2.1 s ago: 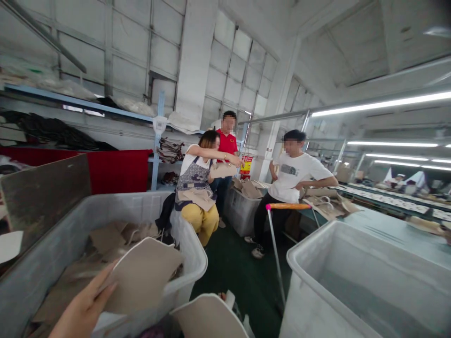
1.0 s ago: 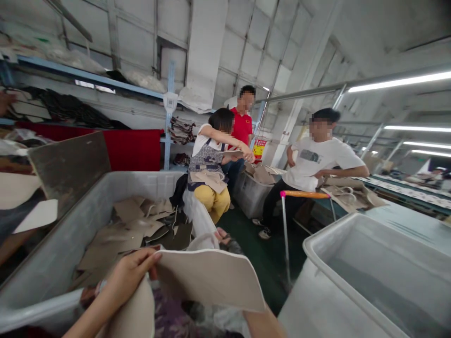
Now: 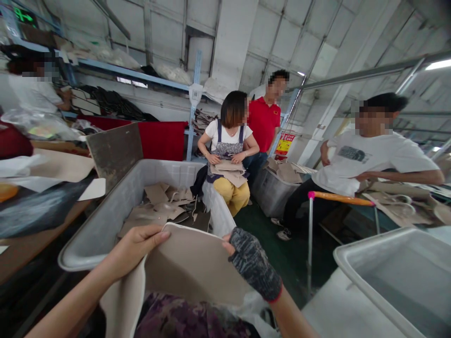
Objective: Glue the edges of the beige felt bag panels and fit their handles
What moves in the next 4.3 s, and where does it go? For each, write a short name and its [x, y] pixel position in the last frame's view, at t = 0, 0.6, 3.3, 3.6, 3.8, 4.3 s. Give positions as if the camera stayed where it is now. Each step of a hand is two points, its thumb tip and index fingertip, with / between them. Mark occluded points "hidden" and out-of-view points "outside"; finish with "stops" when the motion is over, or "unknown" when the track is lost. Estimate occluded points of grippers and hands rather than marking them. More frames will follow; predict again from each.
beige felt bag panel: [125, 300] [133, 312] hidden hidden hidden hidden
beige felt bag panel with handle: [194, 268] [193, 281] [190, 254] [195, 265] [205, 260] [211, 247]
left hand: [172, 234]/[162, 249] [183, 243]/[184, 252] [178, 187]/[175, 192] [174, 194]/[174, 200] [183, 227]/[181, 219] [191, 247]/[198, 249]
right hand: [225, 240]/[222, 244] [200, 240]/[195, 242] unknown

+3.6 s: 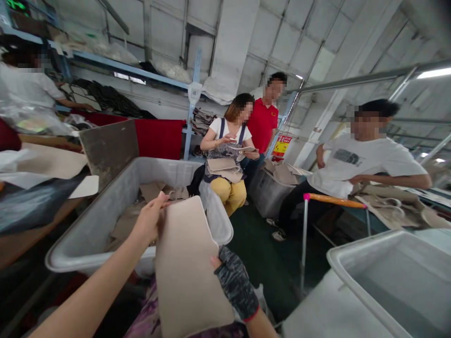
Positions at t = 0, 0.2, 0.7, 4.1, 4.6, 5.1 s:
beige felt bag panel with handle: [189, 268] [200, 262] [206, 249] [144, 230] [123, 247] [177, 192]
left hand: [168, 194]/[168, 200] [177, 228]/[175, 220] [185, 249]/[193, 251] [133, 240]/[133, 240] [135, 240]/[135, 241] [154, 215]/[151, 214]
right hand: [215, 255]/[212, 247] [223, 248]/[220, 247] [237, 229]/[251, 210] [165, 221]/[166, 220] [138, 241]/[137, 241] [184, 205]/[185, 205]

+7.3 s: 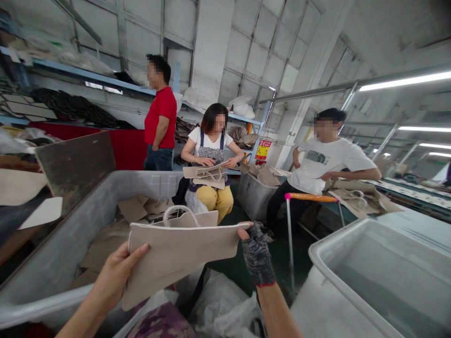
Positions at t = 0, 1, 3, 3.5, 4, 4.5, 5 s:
beige felt bag panel: [194, 221] hidden [154, 327] [143, 337] outside [122, 320] [113, 321]
beige felt bag panel with handle: [185, 255] [177, 284] [188, 279] [187, 283] [183, 285] [165, 276] [148, 274]
left hand: [153, 246]/[149, 241] [169, 258]/[166, 258] [160, 257]/[156, 259] [161, 258]/[159, 262] [157, 258]/[156, 263] [146, 249]/[144, 257] [125, 256]/[129, 258]
right hand: [241, 229]/[239, 228] [194, 246]/[189, 240] [238, 251]/[237, 253] [240, 253]/[237, 253] [237, 253]/[234, 253] [171, 226]/[169, 225] [154, 229]/[152, 231]

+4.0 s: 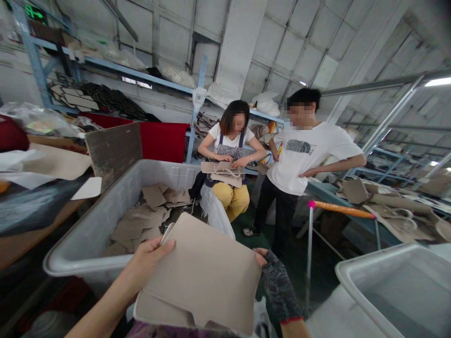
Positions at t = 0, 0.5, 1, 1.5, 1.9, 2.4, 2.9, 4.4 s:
beige felt bag panel: [163, 312] [151, 292] [142, 291] [144, 237] [135, 240] [132, 262] [152, 214] [130, 212]
beige felt bag panel with handle: [202, 272] [187, 261] [173, 256] [182, 265] [176, 266] [186, 253] [212, 248] [214, 274]
left hand: [182, 243]/[179, 247] [172, 233]/[169, 240] [155, 235]/[156, 238] [156, 244]/[159, 247] [149, 241]/[154, 242] [136, 232]/[139, 232] [101, 204]/[109, 205] [67, 210]/[73, 202]
right hand: [255, 252]/[252, 252] [194, 215]/[191, 213] [180, 215]/[177, 217] [183, 215]/[179, 217] [176, 211]/[172, 214] [197, 206]/[196, 207] [223, 210]/[225, 212] [233, 232]/[231, 235]

